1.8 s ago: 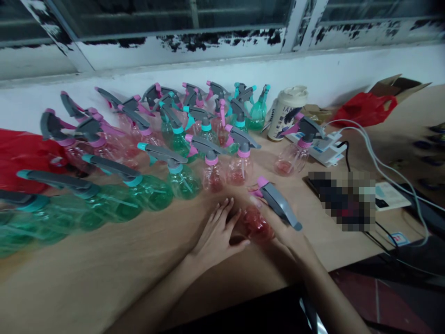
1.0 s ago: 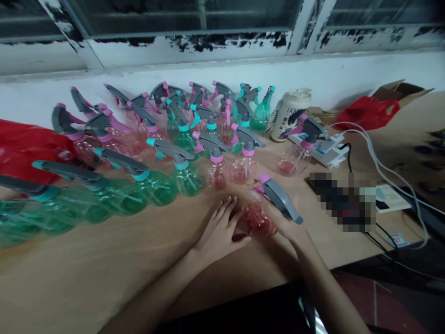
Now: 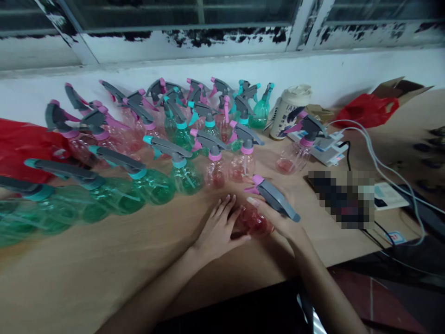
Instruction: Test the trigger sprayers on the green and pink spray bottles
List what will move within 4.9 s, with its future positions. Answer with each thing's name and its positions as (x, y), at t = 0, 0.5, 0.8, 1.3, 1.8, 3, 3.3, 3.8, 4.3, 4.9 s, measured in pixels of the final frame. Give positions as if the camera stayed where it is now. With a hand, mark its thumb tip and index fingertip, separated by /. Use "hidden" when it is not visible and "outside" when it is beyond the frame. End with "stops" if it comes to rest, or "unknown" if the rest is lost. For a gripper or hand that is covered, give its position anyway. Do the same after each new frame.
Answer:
pink spray bottle: (260, 212) (260, 212) (259, 212) (258, 212) (260, 211) (288, 171) (278, 160) (269, 153) stops
left hand: (250, 238)/(242, 210) (250, 238)/(244, 210) (251, 239)/(242, 207) (251, 240)/(243, 207) (251, 238)/(243, 207) (243, 225)/(242, 205) stops

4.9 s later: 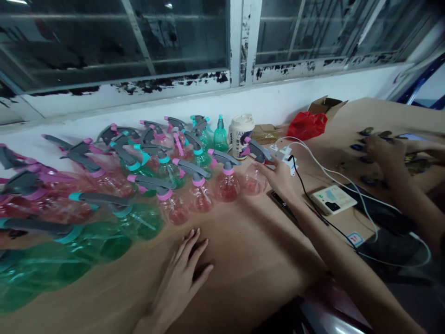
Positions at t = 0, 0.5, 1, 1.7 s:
pink spray bottle: (255, 173) (258, 214) (228, 238) (225, 238)
left hand: (208, 265)/(207, 242) (224, 269)/(223, 243) (229, 272)/(211, 229) (219, 283)/(205, 237)
right hand: (255, 162)/(258, 160) (263, 208)/(265, 203) (227, 238)/(228, 229) (201, 257)/(201, 236)

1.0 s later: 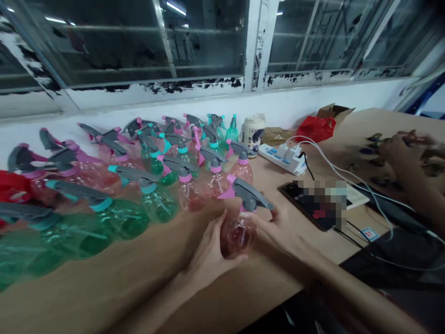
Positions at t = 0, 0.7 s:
pink spray bottle: (238, 225) (230, 229)
left hand: (241, 253)/(225, 211) (231, 262)/(218, 218)
right hand: (243, 212)/(244, 205) (222, 222)/(220, 208)

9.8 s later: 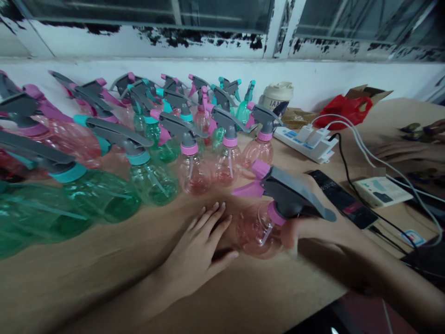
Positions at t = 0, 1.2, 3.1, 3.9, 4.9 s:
pink spray bottle: (264, 221) (323, 158) (287, 151) stops
left hand: (237, 253)/(230, 218) (227, 247)/(230, 214) outside outside unknown
right hand: (263, 243)/(249, 201) (330, 154)/(321, 149) outside unknown

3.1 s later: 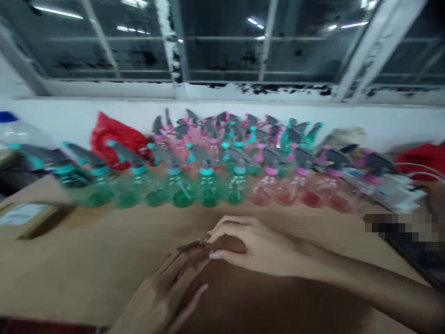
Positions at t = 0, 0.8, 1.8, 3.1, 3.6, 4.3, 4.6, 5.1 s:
green spray bottle: (78, 183) (78, 183) (137, 243) (303, 219) (306, 213) stops
left hand: (196, 281)/(214, 255) (72, 200)/(50, 190) (151, 270)/(133, 213) (287, 240)/(281, 209) (264, 243)/(265, 220) (262, 239)/(264, 220) stops
right hand: (216, 257)/(208, 248) (90, 274)/(71, 275) (173, 257)/(176, 214) (298, 206)/(298, 201) (293, 205)/(282, 189) (293, 206)/(295, 205) (292, 199)/(295, 198) (290, 201)/(286, 194)

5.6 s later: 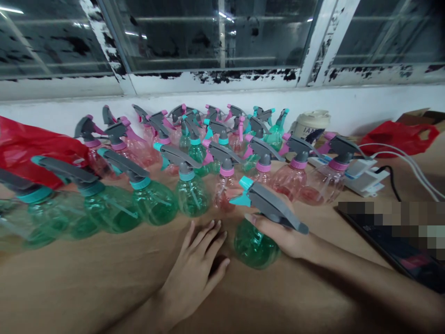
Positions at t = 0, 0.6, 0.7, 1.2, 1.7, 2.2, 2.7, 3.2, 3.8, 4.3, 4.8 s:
right hand: (249, 219)/(245, 209) (240, 221)/(249, 201) (241, 227)/(252, 204) (243, 216)/(239, 197) (245, 215)/(235, 205) (244, 209)/(248, 220) (244, 210)/(243, 211) (243, 211)/(238, 208) (243, 212)/(244, 211) (242, 213)/(238, 209) (243, 212)/(240, 213)

